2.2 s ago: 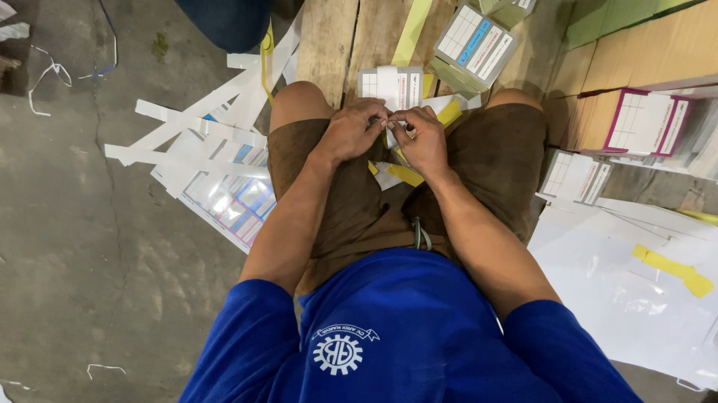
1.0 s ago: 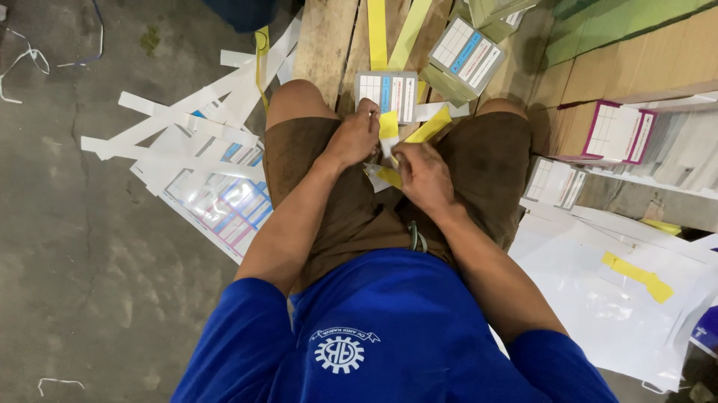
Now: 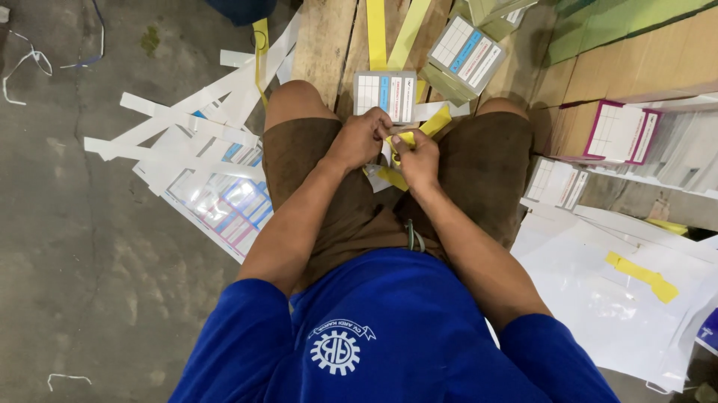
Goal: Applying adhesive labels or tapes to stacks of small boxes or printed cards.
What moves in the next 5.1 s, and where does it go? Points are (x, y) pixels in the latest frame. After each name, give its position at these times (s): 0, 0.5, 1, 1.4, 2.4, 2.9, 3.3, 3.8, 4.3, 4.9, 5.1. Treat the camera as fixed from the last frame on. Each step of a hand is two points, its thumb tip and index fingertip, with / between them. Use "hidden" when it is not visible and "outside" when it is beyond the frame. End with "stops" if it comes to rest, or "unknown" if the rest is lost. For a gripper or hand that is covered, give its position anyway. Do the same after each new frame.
yellow and white paper strip: (398, 138) (375, 52) (381, 51) (378, 53) (377, 82) (381, 75) (377, 77) (382, 42) stops
left hand: (381, 140)/(386, 126) (369, 153)/(383, 132) (367, 106)/(353, 60) (374, 114)/(356, 38) (380, 164)/(353, 169) (374, 171)/(370, 179) (390, 178)/(369, 175) (370, 128)/(348, 50) (372, 116)/(368, 43) (380, 87)/(364, 44) (379, 85)/(366, 46)
right hand: (392, 139)/(394, 138) (436, 136)/(429, 119) (402, 24)/outside (379, 20)/outside unknown

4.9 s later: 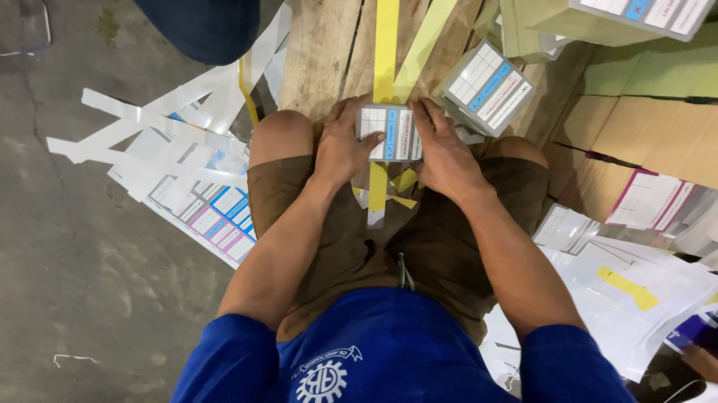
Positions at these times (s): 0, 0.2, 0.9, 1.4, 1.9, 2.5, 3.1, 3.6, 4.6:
stack of printed cards with grey border: (389, 133) (388, 133) (384, 136) (394, 126) (392, 120) (390, 126) (398, 116) (401, 128) (404, 110)
yellow and white paper strip: (385, 85) (385, 85) (382, 94) (389, 84) (383, 126) (381, 128) (387, 124) (389, 137) (393, 152)
left hand: (381, 139)/(365, 92) (379, 135)/(367, 94) (378, 137)/(366, 99) (378, 131)/(365, 96) (369, 133)/(363, 102) (363, 160)/(377, 127) (378, 154)/(388, 140) (382, 167)/(388, 159) (385, 155)/(386, 153)
right hand: (424, 163)/(413, 102) (411, 156)/(412, 87) (379, 33)/(393, 9) (387, 62)/(398, 36) (391, 162)/(379, 156) (396, 163)/(384, 157) (391, 173)/(387, 169) (385, 191)/(386, 182) (412, 171)/(408, 172)

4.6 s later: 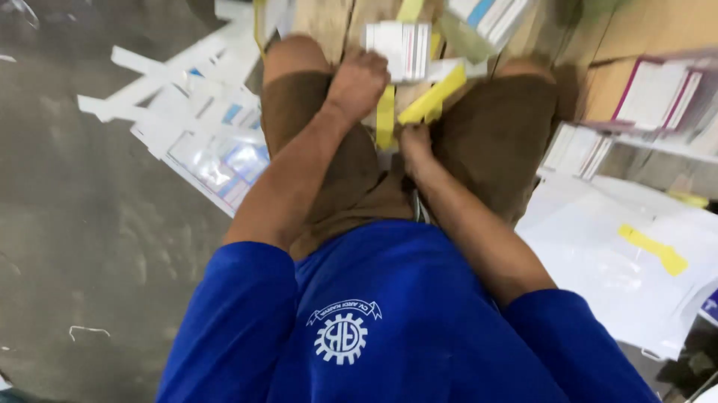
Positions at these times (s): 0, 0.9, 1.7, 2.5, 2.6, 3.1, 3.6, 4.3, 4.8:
stack of printed cards with grey border: (396, 52) (393, 53) (391, 52) (387, 53) (388, 52) (385, 58) (388, 57) (384, 61) (384, 51)
yellow and white paper strip: (387, 101) (383, 58) (383, 55) (378, 48) (379, 48) (383, 52) (384, 49) (380, 46) (384, 40)
left hand: (377, 88)/(378, 86) (372, 79)/(373, 78) (372, 85)/(371, 79) (373, 80)/(371, 72) (374, 80)/(371, 72) (377, 75)/(369, 76) (377, 74)/(371, 73) (365, 79)/(384, 60) (379, 30)/(351, 25)
right hand: (406, 123)/(402, 126) (384, 118)/(387, 97) (397, 84)/(390, 72) (390, 66)/(394, 56) (392, 64)/(395, 53) (390, 47)/(399, 42) (388, 45)/(397, 40) (380, 25)/(411, 22) (395, 48)/(436, 42)

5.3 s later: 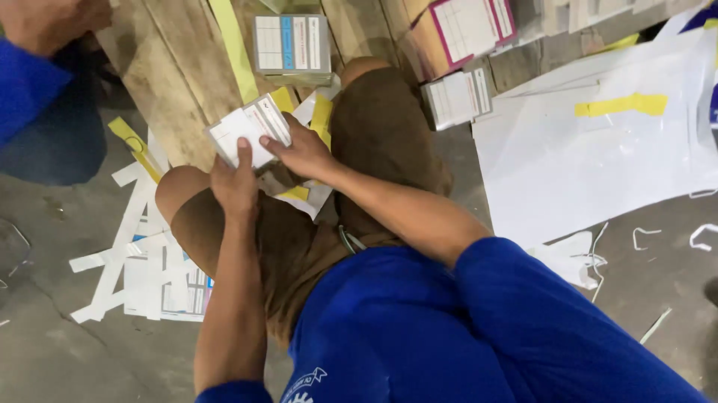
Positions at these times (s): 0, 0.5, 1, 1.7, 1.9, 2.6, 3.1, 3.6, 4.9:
stack of printed cards with grey border: (251, 132) (536, 103) (516, 105) (527, 111) (536, 108) (498, 106) stops
yellow and white paper strip: (242, 133) (561, 99) (533, 97) (545, 97) (555, 93) (483, 109) stops
yellow and white paper strip: (132, 291) (132, 291) (132, 291) (132, 291) (132, 291) (132, 291) (132, 291) (171, 282) (159, 294)
left hand: (239, 139)/(235, 136) (508, 109)/(468, 105) (465, 96)/(471, 99) (486, 83)/(500, 86) (523, 103)/(502, 98) (454, 140)/(430, 103) (157, 258)/(167, 255) (196, 258)/(196, 273) (173, 285)/(151, 273)
right hand: (260, 140)/(270, 120) (570, 105)/(552, 103) (575, 89)/(542, 86) (596, 81)/(530, 83) (602, 130)/(557, 106) (506, 112)/(536, 86) (359, 182)/(367, 134) (346, 181)/(348, 140) (365, 156)/(354, 122)

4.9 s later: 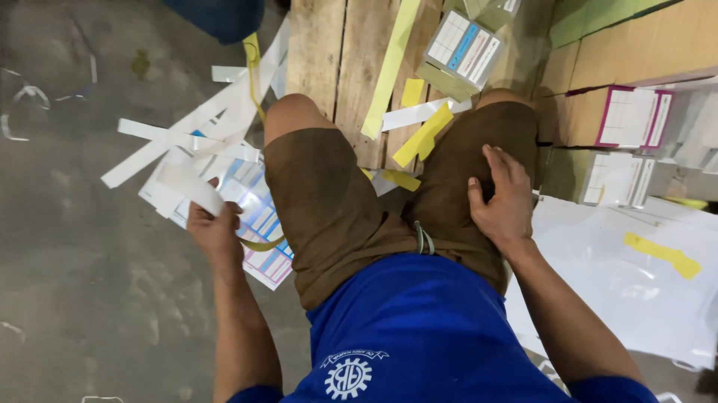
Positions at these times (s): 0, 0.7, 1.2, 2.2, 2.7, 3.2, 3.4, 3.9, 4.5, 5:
yellow and white paper strip: (213, 207) (405, 140) (388, 118) (385, 128) stops
stack of printed cards with grey border: (460, 54) (460, 54) (460, 54) (446, 74) (444, 76) (443, 76) (449, 74) (410, 92) (389, 86) (386, 91)
left hand: (229, 205)/(215, 184) (407, 133)/(397, 101) (393, 104)/(380, 78) (433, 47)/(435, 66) (439, 64)/(426, 80) (435, 64)/(422, 79) (435, 62)/(415, 76) (398, 93)/(371, 65) (370, 127)/(338, 64) (371, 131)/(351, 75)
right hand: (475, 180)/(487, 146) (391, 199)/(386, 182) (391, 193)/(386, 179) (464, 77)/(456, 76) (468, 71)/(460, 71) (464, 73)/(457, 76) (467, 73)/(458, 73) (433, 92)/(436, 73) (401, 117)/(424, 50) (401, 117)/(424, 52)

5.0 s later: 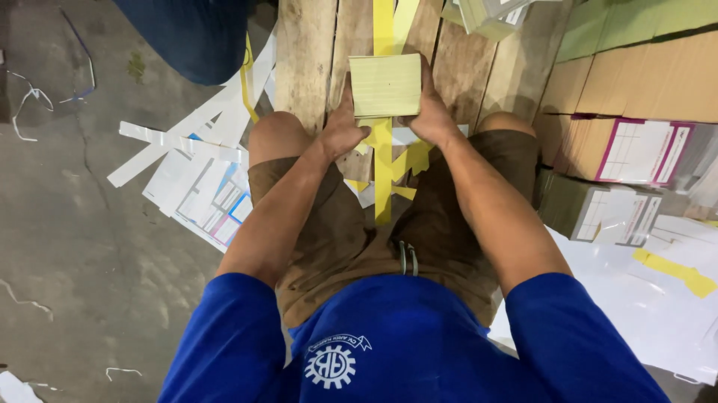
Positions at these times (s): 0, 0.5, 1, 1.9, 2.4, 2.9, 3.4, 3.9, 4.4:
yellow and white paper strip: (383, 123) (383, 123) (383, 123) (383, 123) (383, 128) (381, 122) (386, 123) (380, 133) (383, 94)
stack of printed cards with grey border: (386, 86) (384, 85) (398, 96) (386, 102) (386, 96) (384, 95) (389, 91) (387, 97) (377, 99)
left hand: (368, 128)/(349, 69) (363, 120)/(344, 56) (371, 120)/(356, 91) (366, 118)/(359, 116) (365, 111)/(363, 110) (364, 110)/(358, 106) (368, 109)/(357, 96) (366, 104)/(347, 89) (362, 103)/(344, 87)
right hand: (399, 114)/(424, 47) (397, 116)/(420, 48) (416, 108)/(414, 78) (403, 106)/(403, 105) (391, 147)/(397, 139) (377, 128)/(387, 124) (379, 187)/(385, 177) (389, 184)/(381, 165) (385, 91)/(398, 92)

